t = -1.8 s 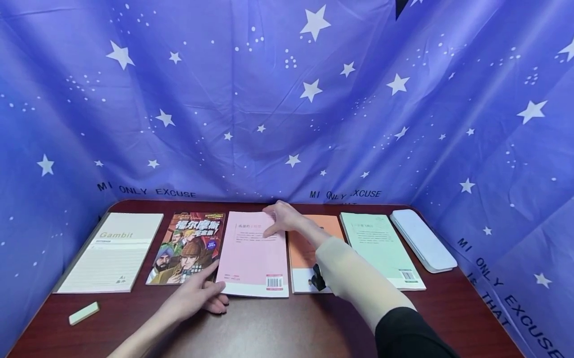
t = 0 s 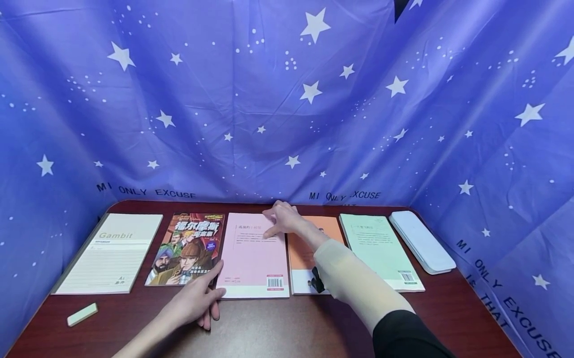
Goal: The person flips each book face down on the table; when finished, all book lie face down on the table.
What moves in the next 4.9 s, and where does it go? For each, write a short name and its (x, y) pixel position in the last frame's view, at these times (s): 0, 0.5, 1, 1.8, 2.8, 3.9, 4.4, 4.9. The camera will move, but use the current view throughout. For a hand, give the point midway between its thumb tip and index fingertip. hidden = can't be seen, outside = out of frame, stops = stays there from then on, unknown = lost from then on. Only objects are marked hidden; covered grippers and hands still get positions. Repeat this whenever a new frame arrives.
detective book with illustrated front and green back: (187, 249) (187, 249) (187, 249) (187, 249) (181, 264) (181, 267) (181, 267) (177, 268)
left hand: (227, 279) (227, 277) (201, 269) (154, 277) (138, 295) (138, 299) (149, 299) (139, 291)
right hand: (266, 226) (262, 224) (233, 218) (209, 232) (205, 243) (204, 247) (203, 247) (207, 231)

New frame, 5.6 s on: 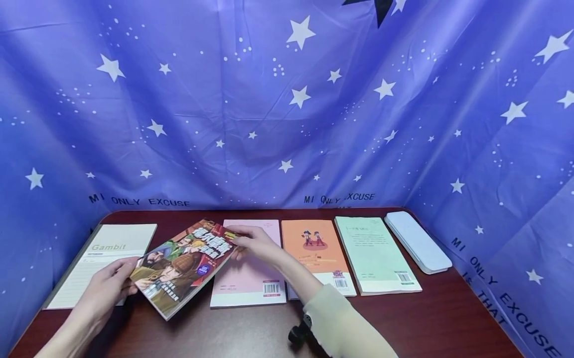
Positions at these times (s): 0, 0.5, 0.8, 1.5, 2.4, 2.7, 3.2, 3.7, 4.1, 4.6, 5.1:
detective book with illustrated front and green back: (184, 266) (223, 253) (241, 247) (276, 234) (276, 231) (277, 229) (278, 226) (280, 222) stops
left hand: (143, 262) (180, 241) (197, 236) (233, 224) (234, 221) stops
right hand: (232, 235) (272, 235) (290, 235) (323, 226) (326, 227) (326, 226) (327, 225) (329, 223) (331, 220) stops

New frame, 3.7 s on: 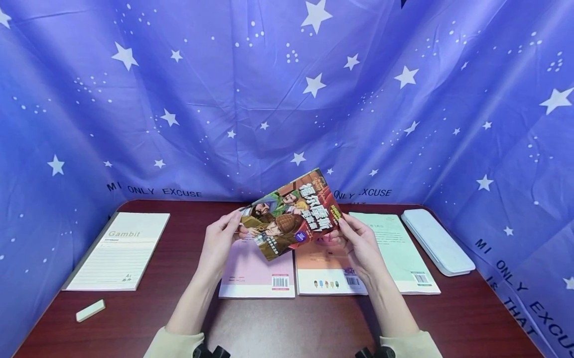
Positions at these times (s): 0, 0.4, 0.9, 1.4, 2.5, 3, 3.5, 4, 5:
detective book with illustrated front and green back: (291, 216) (290, 213) (292, 214) (291, 215) (294, 224) (294, 223) (294, 224) (291, 222) (260, 225)
left hand: (245, 213) (244, 214) (245, 211) (244, 211) (245, 214) (244, 213) (245, 214) (249, 216) (222, 224)
right hand: (342, 219) (344, 216) (346, 215) (347, 215) (348, 209) (347, 213) (346, 216) (334, 216) (296, 214)

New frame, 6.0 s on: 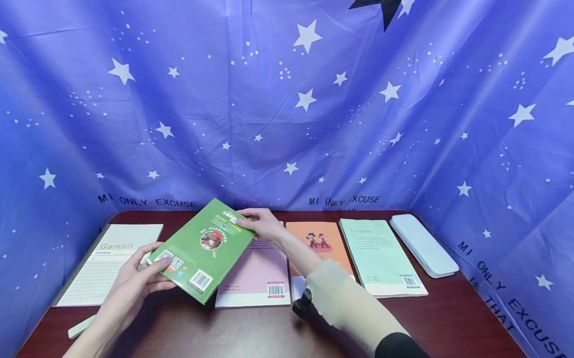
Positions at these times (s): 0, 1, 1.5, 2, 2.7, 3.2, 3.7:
detective book with illustrated front and green back: (204, 250) (184, 257) (185, 261) stops
left hand: (170, 254) (157, 271) (160, 276) (159, 278) (158, 279) (162, 269) (165, 252)
right hand: (237, 219) (211, 231) (211, 238) (208, 239) (210, 240) (215, 234) (246, 221)

